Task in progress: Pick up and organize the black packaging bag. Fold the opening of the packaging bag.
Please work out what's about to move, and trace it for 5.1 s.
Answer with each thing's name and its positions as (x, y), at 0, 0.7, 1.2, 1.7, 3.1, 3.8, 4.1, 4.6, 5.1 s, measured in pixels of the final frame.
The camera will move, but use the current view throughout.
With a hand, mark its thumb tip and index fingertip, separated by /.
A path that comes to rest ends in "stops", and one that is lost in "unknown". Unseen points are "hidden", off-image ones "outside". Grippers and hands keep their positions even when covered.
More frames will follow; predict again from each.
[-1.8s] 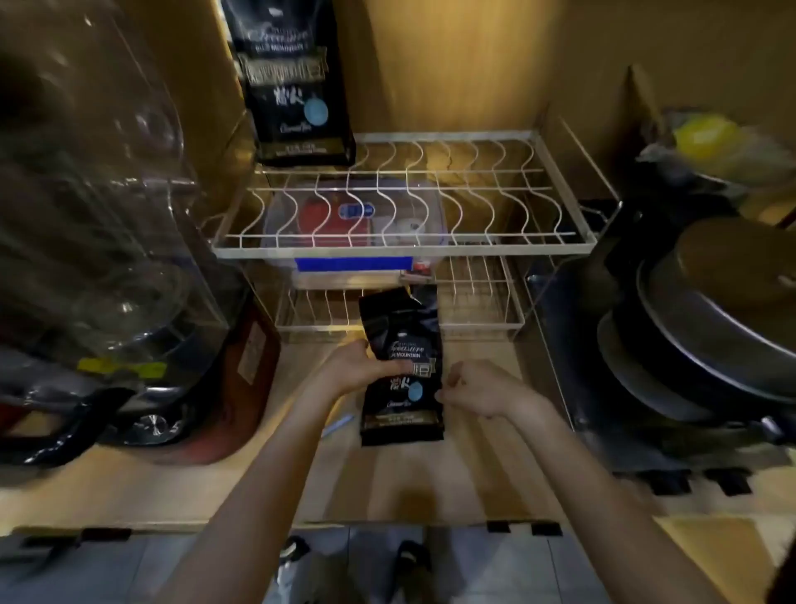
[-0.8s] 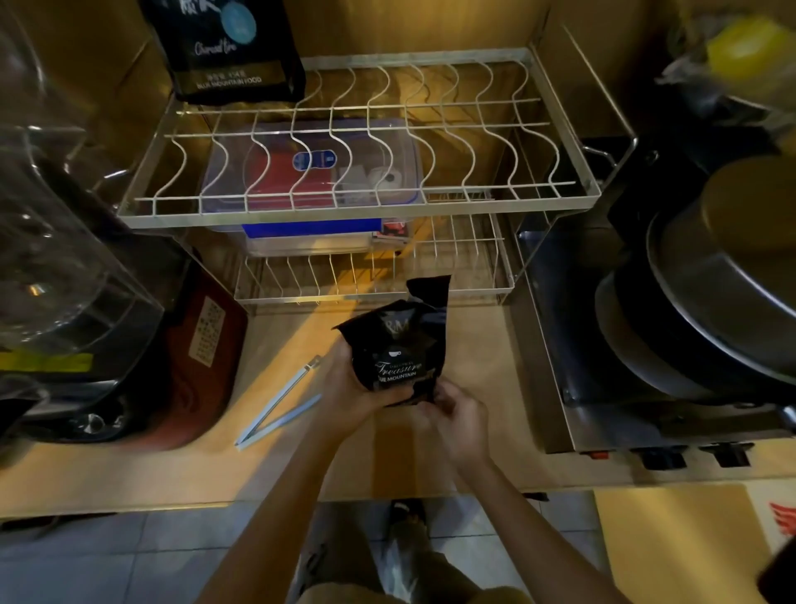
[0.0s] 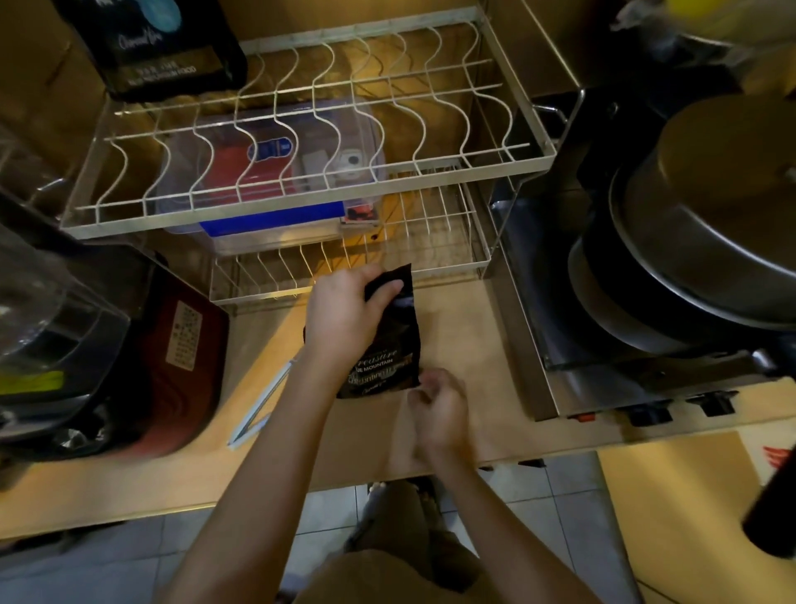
black coffee bag: (387, 341) (379, 359) (375, 361) (360, 352) (374, 344) (372, 327) (388, 293) (405, 353) (401, 349)
left hand: (395, 278)/(392, 281) (377, 324)/(386, 312) (372, 324)/(381, 318) (329, 307)/(333, 299) (237, 351)/(247, 323) (351, 404)/(346, 393) (358, 405)/(347, 401) (364, 397)/(350, 393) (361, 394)/(352, 391)
right hand: (413, 394)/(420, 378) (416, 394)/(412, 392) (415, 349)/(407, 344) (416, 355)/(411, 356) (423, 385)/(415, 370) (406, 388)/(413, 398) (364, 352)/(337, 350) (383, 324)/(370, 327) (362, 321)/(363, 322)

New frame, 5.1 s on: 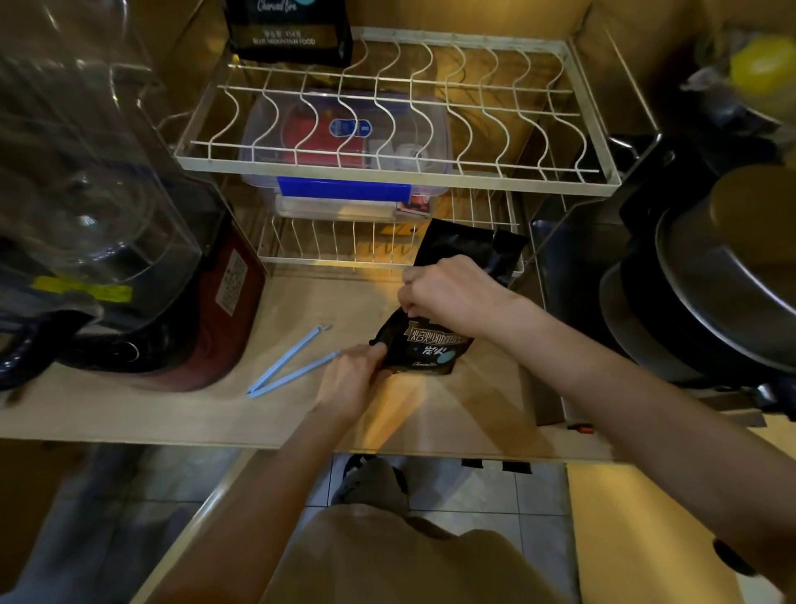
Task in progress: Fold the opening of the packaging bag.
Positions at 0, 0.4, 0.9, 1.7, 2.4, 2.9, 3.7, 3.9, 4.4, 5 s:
black coffee bag: (435, 334) (432, 329) (428, 324) (446, 322) (454, 315) (456, 318) (458, 321) (459, 320) (453, 315) (433, 323)
left hand: (386, 369)/(378, 364) (386, 368)/(378, 360) (384, 363)/(380, 355) (401, 367)/(392, 355) (431, 361)/(413, 297) (431, 365)/(405, 302) (434, 365)/(406, 305) (432, 365)/(406, 305) (425, 369)/(396, 312) (422, 350)/(404, 302)
right hand: (411, 299)/(409, 301) (420, 292)/(414, 288) (424, 264)/(415, 277) (432, 285)/(433, 288) (432, 256)/(428, 258) (444, 270)/(440, 271) (447, 282)/(436, 275) (453, 274)/(442, 275) (461, 294)/(464, 274) (433, 291)/(426, 288)

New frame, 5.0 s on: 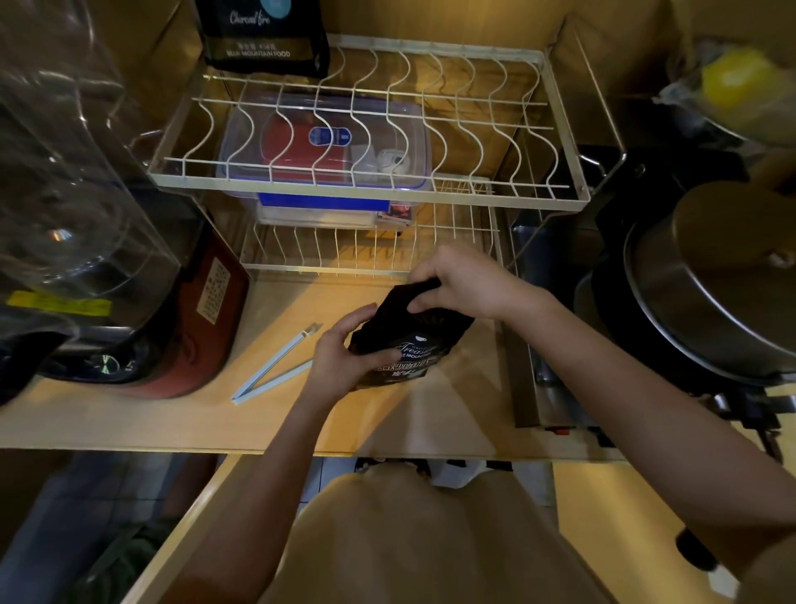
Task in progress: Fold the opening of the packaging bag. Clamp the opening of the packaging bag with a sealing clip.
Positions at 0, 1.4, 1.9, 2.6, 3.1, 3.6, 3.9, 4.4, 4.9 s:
black coffee bag: (412, 333) (393, 325) (395, 327) (398, 343) (397, 342) (396, 338) (396, 340) (394, 346) (395, 348)
light blue sealing clip: (274, 369) (274, 369) (274, 369) (274, 369) (274, 369) (288, 352) (338, 300) (390, 311) (404, 320)
left hand: (402, 358)/(385, 311) (370, 295)/(382, 298) (380, 306)/(377, 287) (379, 314)/(384, 312) (280, 385)/(278, 374) (272, 383)/(260, 379) (313, 334)/(319, 325) (369, 330)/(365, 292) (378, 327)/(384, 303)
right hand: (410, 303)/(404, 299) (427, 313)/(422, 307) (436, 301)/(430, 292) (433, 316)/(429, 308) (435, 314)/(428, 310) (435, 310)/(429, 307) (435, 309)/(428, 308) (431, 313)/(427, 311) (436, 338)/(432, 306)

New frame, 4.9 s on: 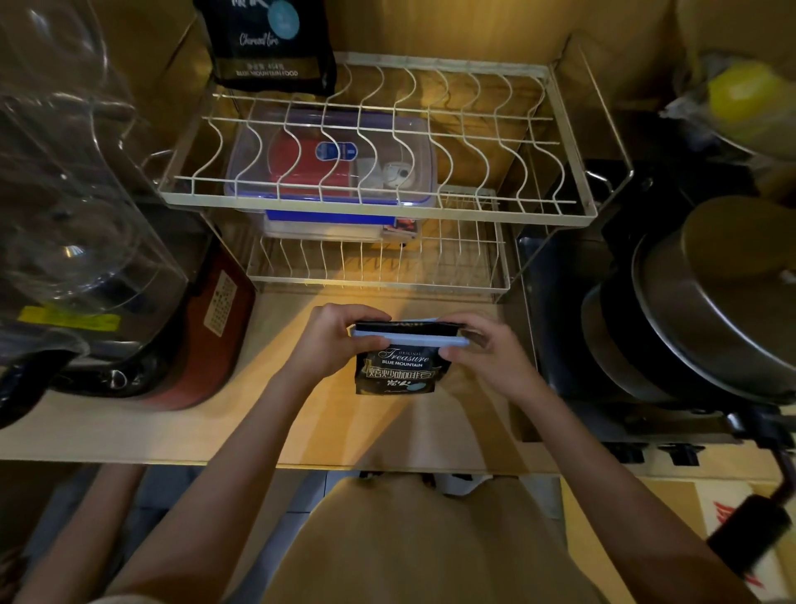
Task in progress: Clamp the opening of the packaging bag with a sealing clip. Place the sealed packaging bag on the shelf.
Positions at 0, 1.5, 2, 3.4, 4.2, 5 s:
black coffee bag: (400, 361) (414, 365) (413, 366) (393, 347) outside outside
light blue sealing clip: (409, 338) (494, 340) (493, 335) (436, 309) outside outside
left hand: (383, 341)/(389, 316) (434, 338)/(437, 327) (435, 335)/(438, 326) (371, 388)/(368, 339) (358, 5)/outside (375, 46)/outside
right hand: (442, 351)/(437, 319) (458, 349)/(465, 346) (457, 340)/(451, 328) (424, 390)/(428, 344) (470, 55)/outside (420, 39)/outside

